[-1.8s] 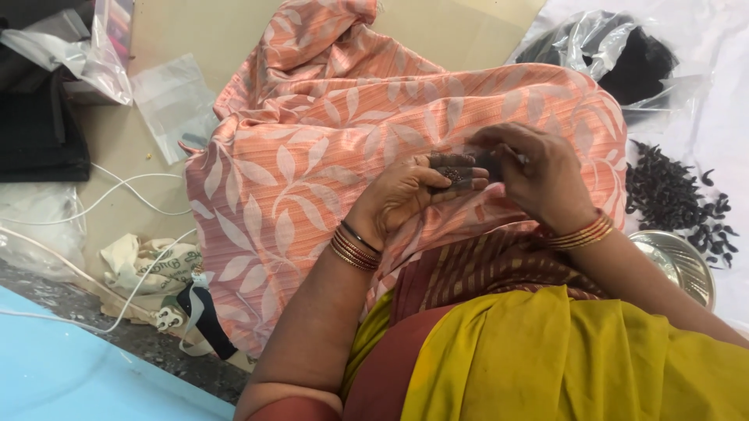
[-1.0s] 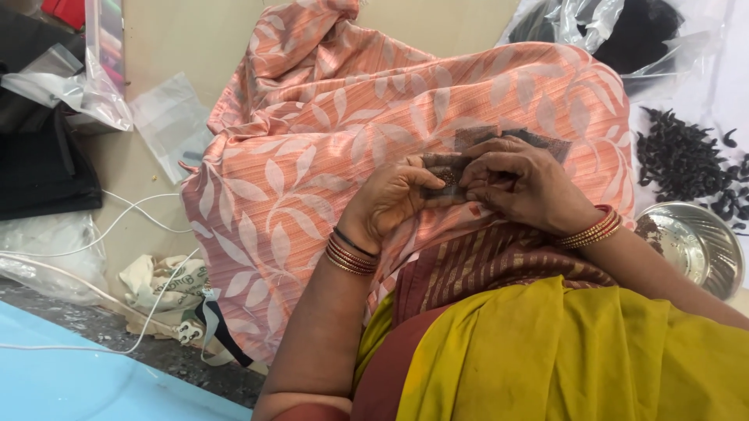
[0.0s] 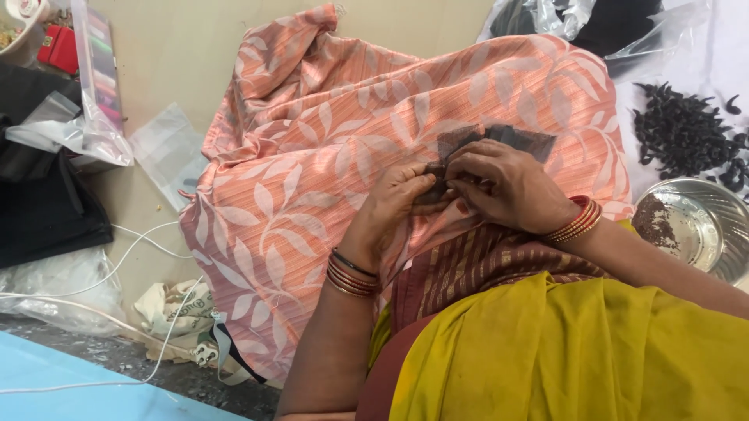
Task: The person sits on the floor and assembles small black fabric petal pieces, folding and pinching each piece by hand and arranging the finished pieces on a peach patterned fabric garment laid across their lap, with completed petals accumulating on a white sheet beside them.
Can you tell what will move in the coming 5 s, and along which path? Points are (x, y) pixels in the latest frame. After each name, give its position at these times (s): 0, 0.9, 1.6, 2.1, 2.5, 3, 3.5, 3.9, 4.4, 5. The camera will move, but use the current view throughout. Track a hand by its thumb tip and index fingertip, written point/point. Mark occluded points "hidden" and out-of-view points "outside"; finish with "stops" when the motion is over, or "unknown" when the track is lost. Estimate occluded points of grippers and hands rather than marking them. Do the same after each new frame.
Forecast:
small black fabric piece: (437, 182) (449, 173) (459, 163) (453, 171) (451, 196) (442, 202) (426, 199) (414, 221) (423, 213) hidden
left hand: (433, 175)/(450, 177) (438, 183)/(435, 182) (452, 178)/(448, 165) (444, 173)/(444, 166) (440, 196)/(441, 188) (432, 202)/(428, 199) (418, 202)/(421, 195) (405, 220)/(411, 212) (407, 219)/(411, 214) (407, 216)/(417, 217)
right hand: (460, 187)/(454, 174) (462, 177)/(453, 153) (466, 167)/(471, 143) (463, 175)/(465, 156) (459, 190)/(445, 154) (454, 199)/(436, 134) (435, 206)/(430, 159) (425, 233)/(408, 221) (428, 209)/(429, 199) (430, 223)/(423, 211)

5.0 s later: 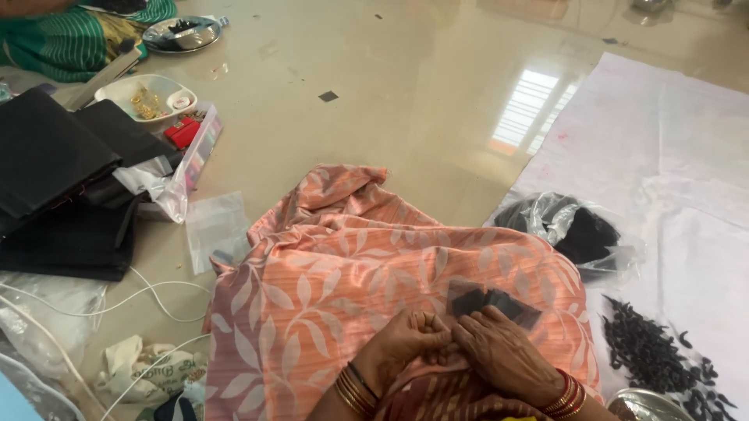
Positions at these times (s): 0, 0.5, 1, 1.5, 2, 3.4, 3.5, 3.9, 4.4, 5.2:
left hand: (448, 334)/(454, 339) (455, 333)/(453, 332) (450, 330)/(457, 334) (464, 343)/(463, 343) (475, 344)/(474, 340) (474, 351)/(470, 347) (473, 356)/(470, 352) (458, 317)/(468, 353) (474, 347)/(476, 356) (466, 348)/(470, 363)
right hand: (465, 349)/(461, 336) (473, 336)/(465, 333) (473, 337)/(472, 312) (478, 335)/(494, 311) (487, 330)/(494, 310) (489, 360)/(484, 300) (488, 359)/(481, 305) (488, 366)/(471, 319) (486, 359)/(466, 298) (483, 370)/(475, 312)

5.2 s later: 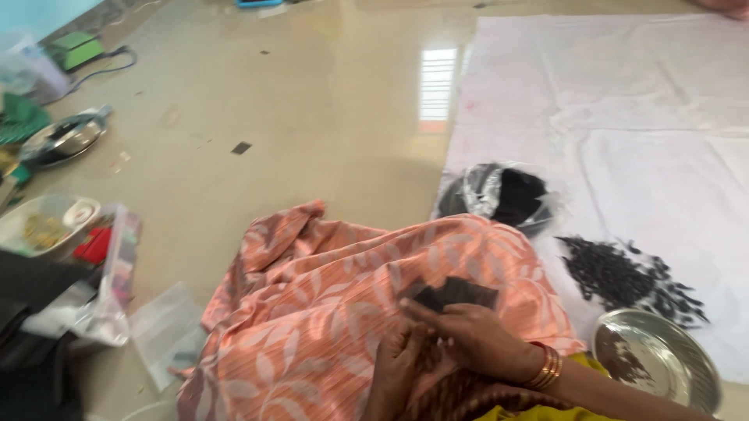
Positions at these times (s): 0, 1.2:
left hand: (424, 329)/(433, 340) (450, 354)/(441, 343)
right hand: (440, 346)/(409, 299) (457, 346)/(415, 292)

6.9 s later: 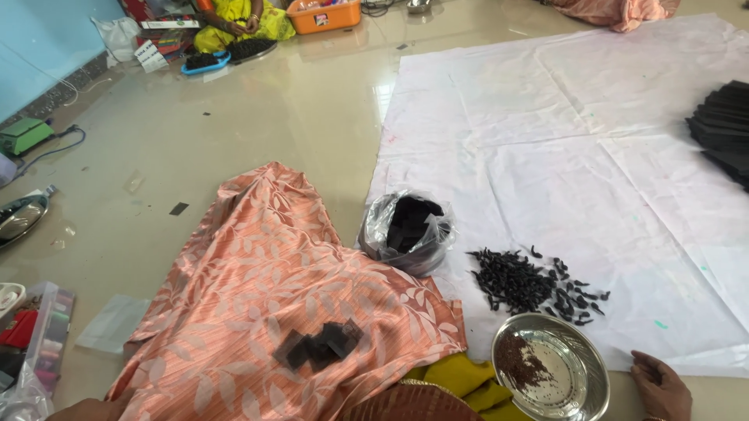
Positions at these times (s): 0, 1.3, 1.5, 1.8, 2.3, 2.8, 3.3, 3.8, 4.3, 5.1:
peach leaf-patterned cloth: hidden (278, 305) (280, 307) (282, 293) (283, 293) (284, 294) (292, 314) (281, 327) (273, 339) (273, 339)
right hand: (632, 364)/(636, 354) (492, 308)/(496, 288) (493, 308)/(487, 287) (484, 311)/(486, 276) (550, 331)/(545, 310) (657, 318)/(638, 312) (494, 314)/(493, 309) (403, 407)/(387, 411) (384, 336)/(382, 327) (376, 325)/(375, 315)

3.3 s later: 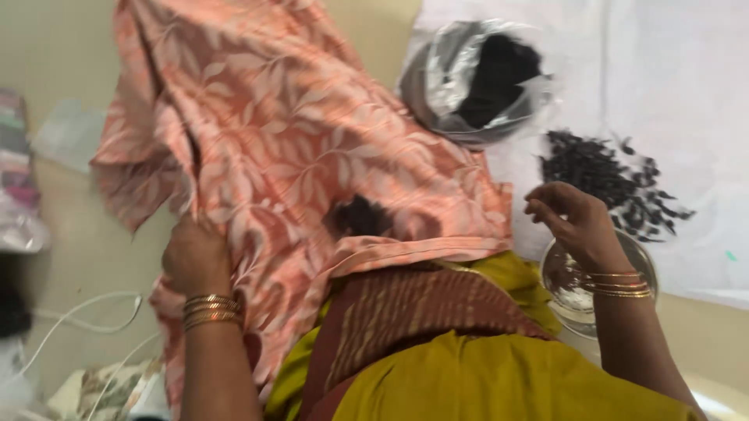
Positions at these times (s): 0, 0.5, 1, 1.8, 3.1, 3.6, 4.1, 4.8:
small black fabric piece: hidden hidden hidden (356, 205) (363, 221) (377, 218) (372, 218) (347, 220)
left hand: (204, 213)/(199, 228) (132, 234)/(84, 232) (355, 238)/(364, 224) (351, 211)/(355, 208) (357, 218)/(339, 205) (369, 227)/(360, 207) (346, 215)/(370, 203) (356, 218)/(358, 213)
right hand: (533, 205)/(531, 199) (425, 288)/(406, 289) (410, 213)/(407, 202) (405, 200)/(402, 187) (372, 225)/(361, 207) (385, 203)/(382, 201) (386, 207)/(383, 205) (478, 179)/(491, 154)

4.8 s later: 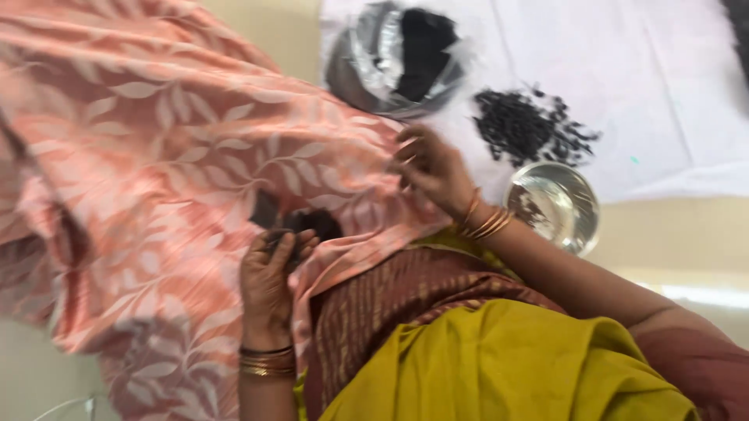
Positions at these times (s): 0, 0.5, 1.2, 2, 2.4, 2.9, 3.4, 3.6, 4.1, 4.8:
small black fabric piece: (279, 242) (285, 238) (281, 230) (288, 231) (300, 236) (299, 236) (300, 234) (302, 234) (305, 233) (296, 239)
left hand: (287, 236)/(288, 232) (297, 235)/(295, 228) (284, 228)/(293, 214) (274, 234)/(284, 214) (289, 232)/(300, 225) (292, 230)/(305, 222) (290, 229)/(305, 220) (289, 229)/(306, 222) (296, 232)/(311, 224) (283, 239)/(302, 231)
right hand: (394, 167)/(399, 140) (520, 209)/(540, 181) (526, 199)/(532, 174) (331, 202)/(330, 187) (303, 219)/(300, 197) (300, 216)/(296, 204) (301, 214)/(292, 211) (302, 214)/(293, 213) (467, 146)/(467, 142) (347, 208)/(327, 204)

